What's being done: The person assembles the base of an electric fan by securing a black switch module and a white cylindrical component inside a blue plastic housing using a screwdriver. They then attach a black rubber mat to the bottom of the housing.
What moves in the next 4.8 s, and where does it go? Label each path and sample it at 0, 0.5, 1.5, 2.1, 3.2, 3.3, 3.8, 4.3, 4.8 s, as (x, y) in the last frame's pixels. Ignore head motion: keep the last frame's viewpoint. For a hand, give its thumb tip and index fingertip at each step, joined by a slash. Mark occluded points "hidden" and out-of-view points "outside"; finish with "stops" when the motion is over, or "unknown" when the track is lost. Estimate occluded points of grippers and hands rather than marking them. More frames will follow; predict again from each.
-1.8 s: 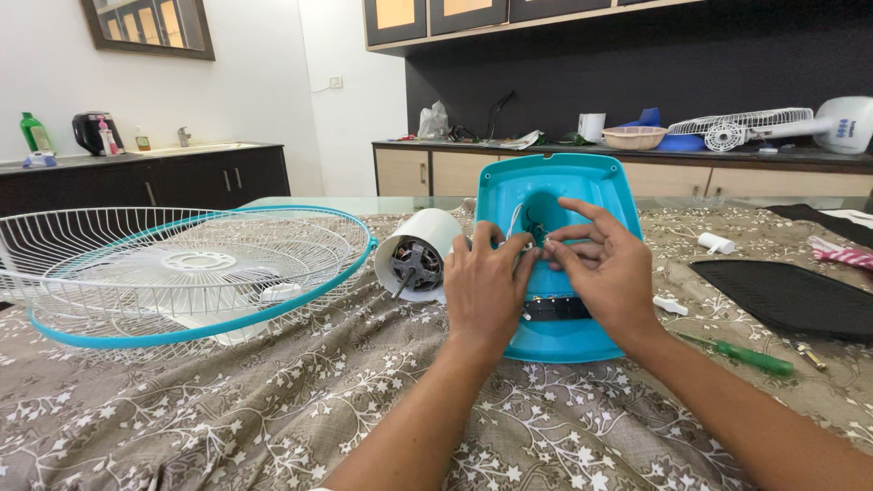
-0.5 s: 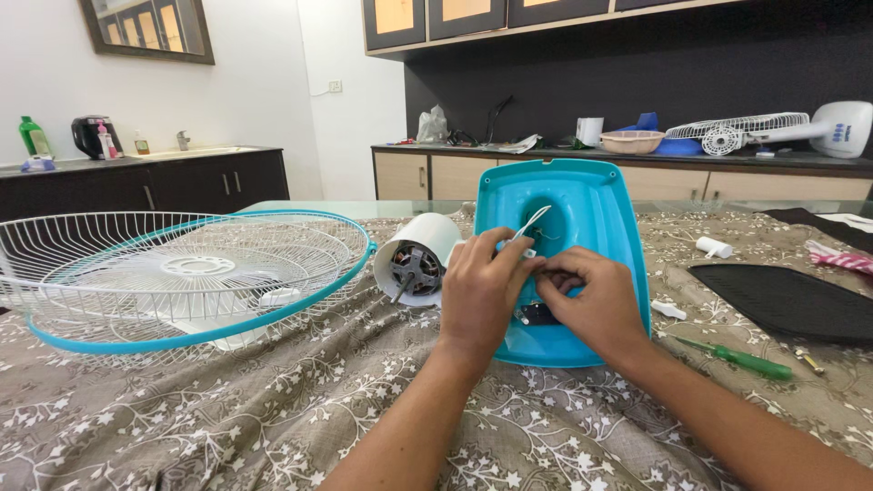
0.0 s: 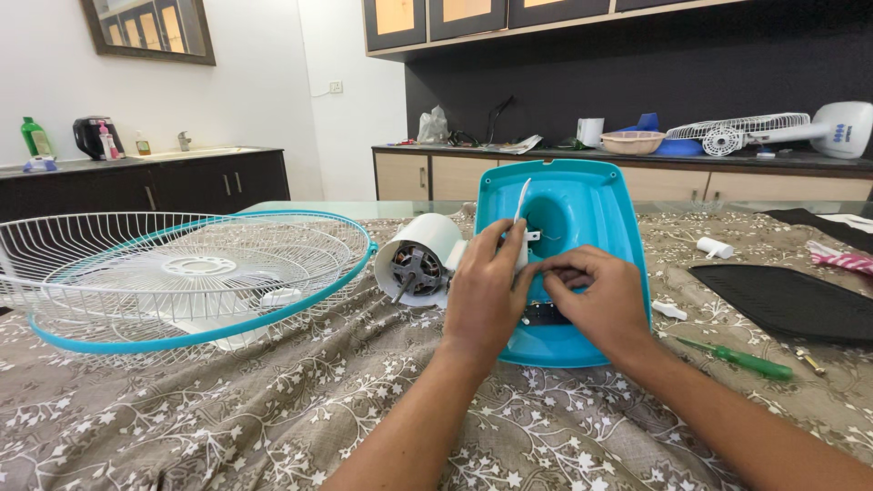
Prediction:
white cylindrical capacitor: (522, 254) (521, 262) (519, 280) (530, 262) (536, 270) (536, 273) (530, 274) (531, 263) (528, 262)
left hand: (536, 265)/(521, 219) (530, 276)/(519, 237) (525, 252)/(513, 240) (545, 273)/(528, 225) (547, 295)/(544, 235) (545, 295)/(546, 237) (540, 295)/(540, 238) (538, 283)/(524, 224) (535, 279)/(524, 232)
right hand: (550, 278)/(543, 264) (550, 277)/(543, 265) (535, 293)/(525, 265) (544, 281)/(541, 253) (556, 263)/(549, 246) (554, 265)/(547, 250) (554, 264)/(547, 243) (551, 262)/(547, 238) (558, 258)/(555, 247)

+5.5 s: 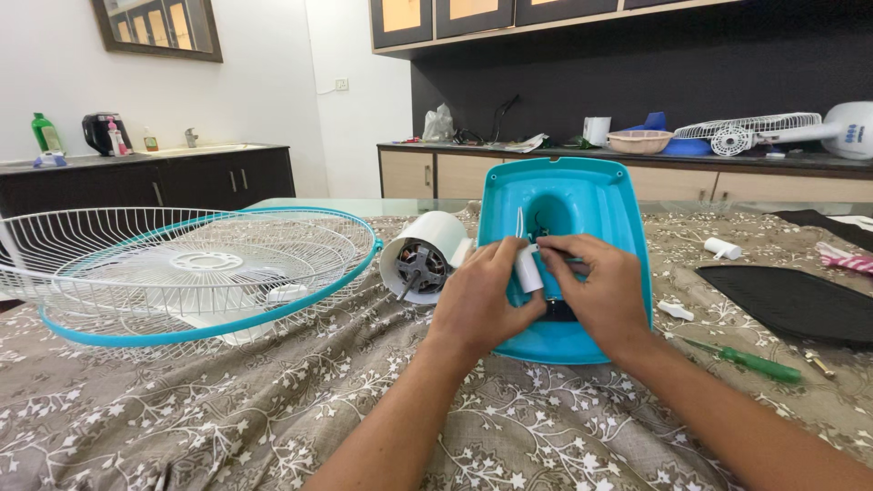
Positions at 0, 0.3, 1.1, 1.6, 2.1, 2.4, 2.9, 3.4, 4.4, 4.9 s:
left hand: (537, 293)/(522, 245) (538, 298)/(520, 252) (535, 297)/(519, 247) (536, 297)/(517, 249) (536, 297)/(515, 250) (531, 293)/(514, 246) (532, 293)/(514, 242) (531, 288)/(515, 241) stops
right hand: (547, 255)/(542, 238) (537, 257)/(533, 243) (551, 250)/(557, 210) (544, 252)/(542, 240) (539, 252)/(533, 239) (535, 255)/(528, 242) (527, 247)/(530, 233) (532, 252)/(529, 235) (523, 247)/(529, 240) (669, 321)/(663, 300)

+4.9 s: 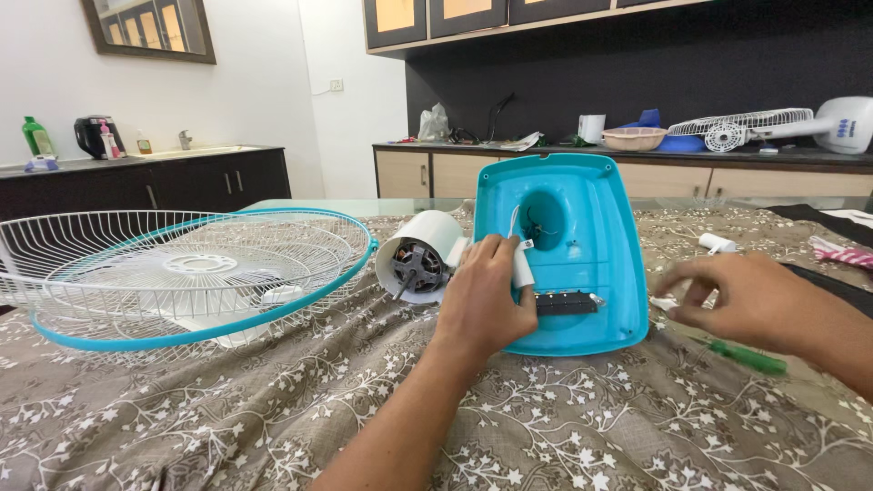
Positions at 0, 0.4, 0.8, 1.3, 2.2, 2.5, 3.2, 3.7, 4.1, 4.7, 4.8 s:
green-handled screwdriver: (739, 355) (741, 355) (709, 254) (576, 217) (571, 219) (569, 217) (556, 218) (558, 226) (558, 227) (545, 224) (546, 218)
right hand: (668, 316)/(662, 295) (772, 380)/(777, 368) (728, 242)/(734, 232) (596, 219)/(593, 195) (577, 223)/(584, 201) (581, 218)/(587, 197) (563, 227)/(558, 193) (567, 234)/(563, 206) (567, 234)/(561, 206) (554, 228)/(547, 197) (551, 214)/(543, 180)

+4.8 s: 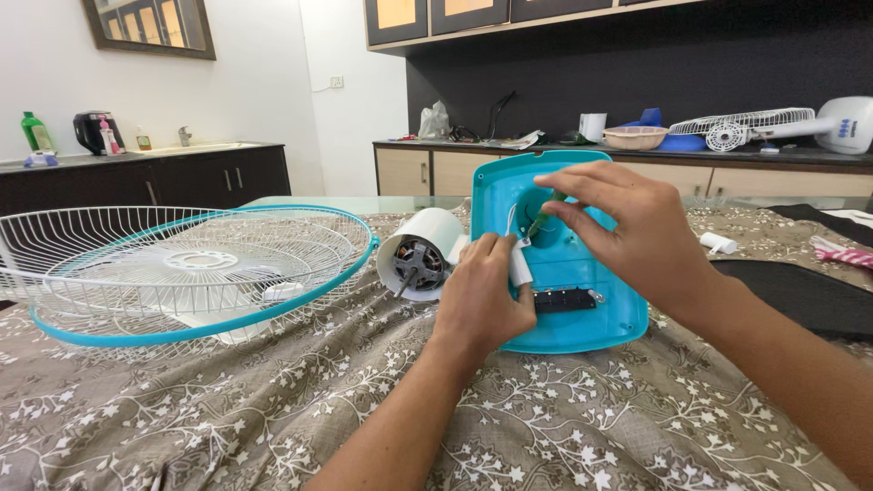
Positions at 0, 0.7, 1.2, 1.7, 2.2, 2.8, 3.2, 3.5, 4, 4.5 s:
green-handled screwdriver: (546, 215) (535, 211) (526, 225) (516, 229) (507, 250) (564, 249) (602, 249) (624, 248) (671, 240) (648, 252)
left hand: (520, 285)/(511, 236) (520, 285)/(510, 236) (520, 284)/(510, 239) (519, 283)/(507, 255) (521, 286)/(513, 255) (523, 280)/(512, 234) (520, 285)/(511, 236) (520, 286)/(508, 230) (519, 286)/(483, 204) (520, 286)/(499, 229)
right hand: (549, 213)/(541, 180) (536, 210)/(528, 185) (530, 219)/(521, 198) (509, 253)/(500, 226) (506, 268)/(493, 245) (531, 244)/(536, 222) (589, 252)/(607, 230) (598, 254)/(616, 240) (670, 228)/(686, 231) (608, 284)/(634, 274)

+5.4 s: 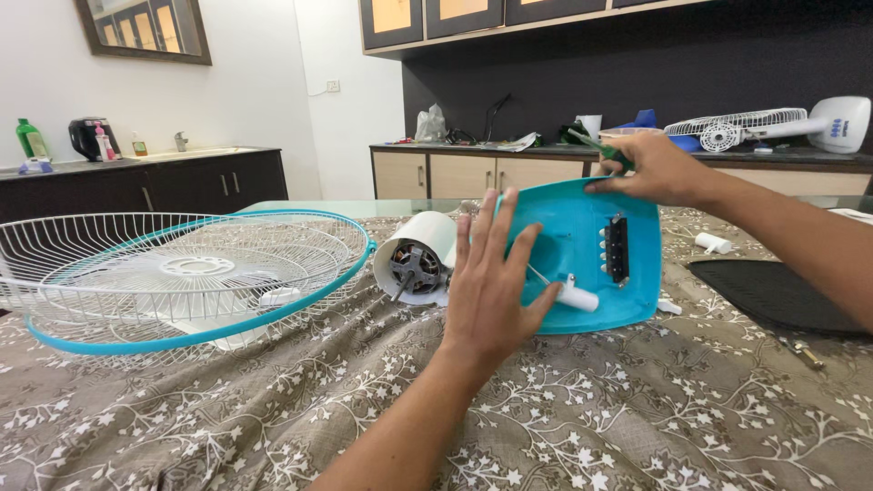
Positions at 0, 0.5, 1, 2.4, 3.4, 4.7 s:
green-handled screwdriver: (606, 151) (621, 207) (621, 298) (594, 300) hidden hidden
left hand: (554, 288)/(532, 231) (553, 300)/(563, 267) (535, 315)/(541, 295) (544, 311)/(537, 274) (549, 319)/(538, 280) (536, 322)/(535, 285)
right hand: (591, 193)/(624, 175) (633, 227)/(661, 255) (610, 308)/(612, 290) (594, 313)/(595, 297) (583, 285)/(607, 300) (578, 289)/(600, 300)

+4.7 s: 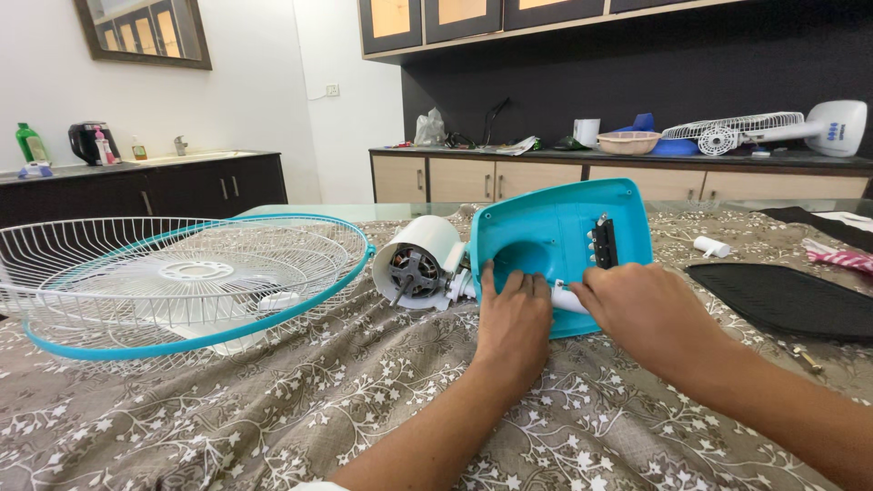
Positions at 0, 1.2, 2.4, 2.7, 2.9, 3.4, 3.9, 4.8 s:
left hand: (535, 324)/(534, 287) (538, 340)/(535, 280) (535, 336)/(536, 286) (536, 342)/(534, 283) (535, 338)/(534, 281) (533, 337)/(534, 287) (534, 332)/(535, 284) (534, 329)/(536, 282)
right hand: (576, 291)/(599, 302) (586, 299)/(593, 282) (585, 302)/(587, 286) (586, 304)/(588, 286) (584, 305)/(586, 287) (580, 300)/(589, 293) (580, 292)/(610, 307) (580, 295)/(594, 294)

